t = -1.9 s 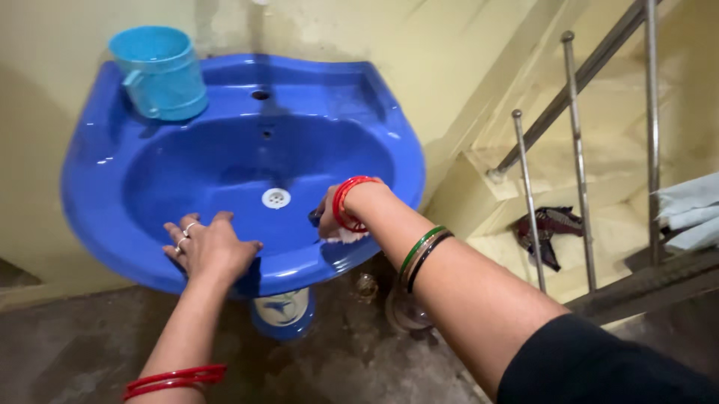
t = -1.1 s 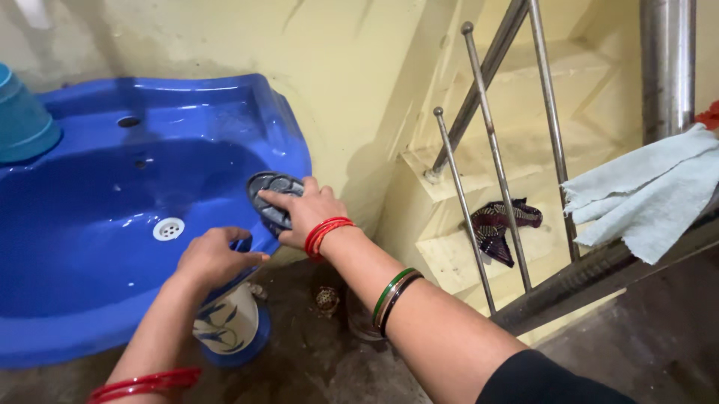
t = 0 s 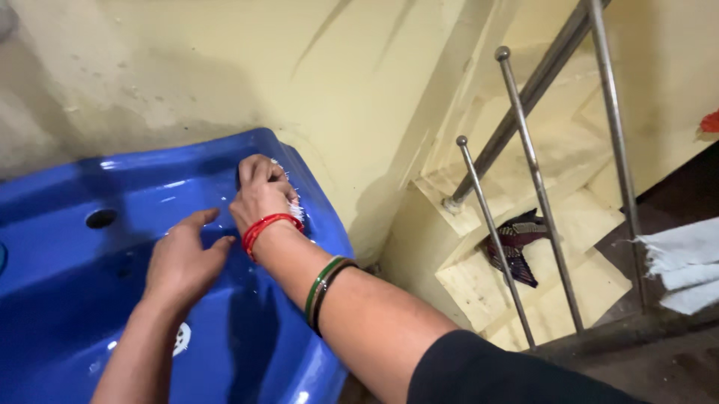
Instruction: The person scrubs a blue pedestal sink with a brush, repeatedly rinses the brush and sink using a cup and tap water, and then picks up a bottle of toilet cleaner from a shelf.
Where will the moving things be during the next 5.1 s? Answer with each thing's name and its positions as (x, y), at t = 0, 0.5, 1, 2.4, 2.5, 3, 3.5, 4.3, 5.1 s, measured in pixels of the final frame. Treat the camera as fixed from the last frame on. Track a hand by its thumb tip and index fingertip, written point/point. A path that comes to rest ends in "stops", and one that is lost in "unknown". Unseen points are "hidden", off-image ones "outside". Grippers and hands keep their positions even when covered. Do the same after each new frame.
black scrub brush with white bristles: (273, 189) (277, 190) (287, 177) (321, 213) (320, 204) (323, 169) (349, 215) (342, 240) (343, 226)
left hand: (232, 239)/(211, 209) (221, 228)/(214, 198) (269, 177)/(241, 166) (299, 222)/(281, 208) (302, 231)/(287, 213) (310, 212)/(316, 215) (311, 266)/(304, 227) (289, 389)/(258, 335) outside
right hand: (256, 202)/(265, 187) (257, 202)/(258, 183) (288, 223)/(271, 169) (313, 228)/(321, 187) (312, 214)/(320, 181) (313, 178)/(326, 156) (325, 235)/(352, 197) (318, 273)/(338, 218) (322, 265)/(339, 197)

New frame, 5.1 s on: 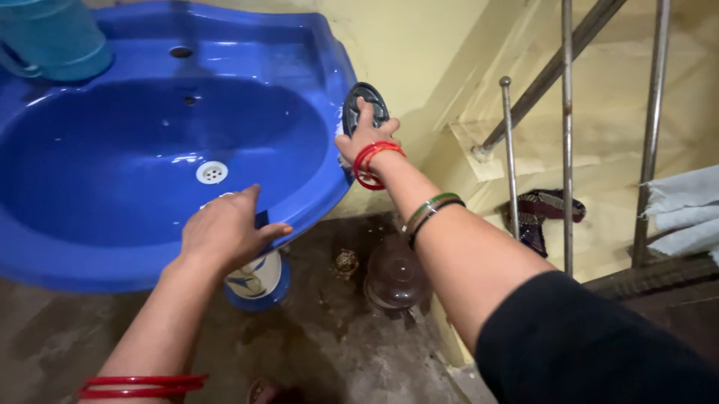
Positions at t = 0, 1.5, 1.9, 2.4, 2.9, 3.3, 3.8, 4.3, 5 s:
black scrub brush with white bristles: (363, 116) (193, 206) (236, 213) (204, 215) (205, 217) (235, 225) (282, 180) (204, 201) (141, 183)
left hand: (290, 230)/(252, 199) (150, 225)/(154, 196) (68, 220)/(99, 182) (90, 247)/(93, 205) (81, 228)/(86, 185) (78, 186)/(86, 153) (115, 172)/(118, 147) (139, 154)/(140, 130) outside
right hand: (338, 140)/(366, 93) (195, 236)/(208, 208) (248, 217)/(259, 222) (170, 218)/(206, 215) (199, 220)/(226, 217) (224, 227)/(240, 223) (273, 214)/(276, 185) (205, 224)/(206, 189) outside

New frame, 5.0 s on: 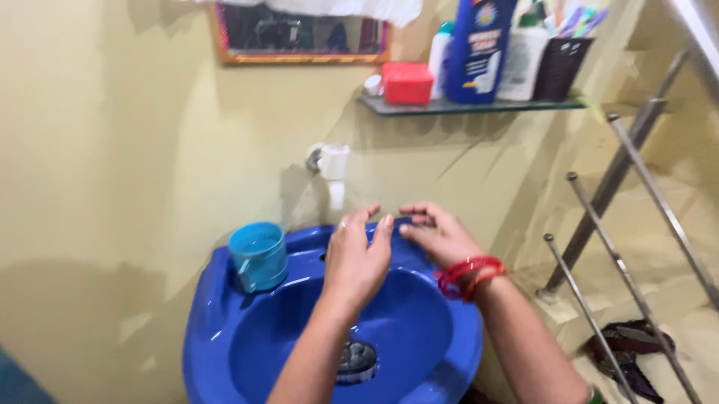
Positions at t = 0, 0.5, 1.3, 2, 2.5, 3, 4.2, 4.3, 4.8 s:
blue toilet cleaner bottle: (479, 45) (479, 45) (479, 45) (472, 32) (471, 33) (518, 39) (573, 227) (573, 228) (550, 246)
red bottle cap: hidden hidden hidden hidden hidden hidden (630, 131) (626, 138) (606, 169)
left hand: (386, 218)/(372, 206) (542, 56)/(500, 48) (531, 73)/(499, 49) (481, 71)/(423, 36) (477, 62)/(434, 34) (531, 52)/(487, 19) (592, 261)/(561, 222) (592, 258)/(563, 222) (569, 260)/(547, 234)
right hand: (400, 229)/(399, 209) (526, 62)/(520, 41) (519, 60)/(531, 34) (478, 58)/(506, 34) (477, 50)/(495, 56) (536, 30)/(529, 41) (629, 132)/(601, 151) (619, 139)/(599, 155) (584, 164)/(582, 180)

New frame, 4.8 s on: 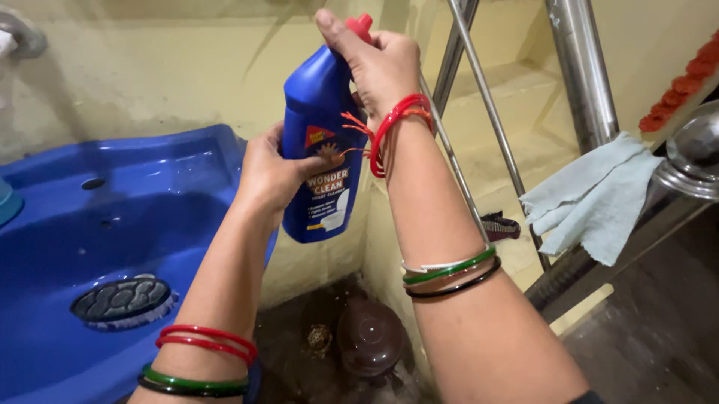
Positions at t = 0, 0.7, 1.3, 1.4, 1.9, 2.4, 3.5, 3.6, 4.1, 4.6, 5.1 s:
blue toilet cleaner bottle: (322, 146) (324, 149) (318, 144) (318, 144) (315, 144) (310, 139) (234, 110) (217, 102) (165, 93) (171, 96) (183, 129)
red bottle cap: (357, 29) (356, 61) (352, 59) (351, 56) (351, 44) (348, 31) outside outside outside outside outside
left hand: (339, 161)/(323, 132) (336, 159)/(318, 130) (331, 156)/(316, 128) (330, 156)/(315, 125) (327, 156)/(311, 126) (323, 151)/(309, 121) (248, 118)/(232, 94) (233, 111)/(215, 87) (183, 104)/(165, 75) (190, 106)/(169, 82) (207, 134)/(182, 110)
right hand: (320, 18)/(337, 50) (345, 28)/(365, 28) (342, 34)/(379, 34) (335, 35)/(378, 30) (338, 31)/(364, 18) (334, 32)/(360, 14) outside outside outside outside (227, 79)/(227, 61)

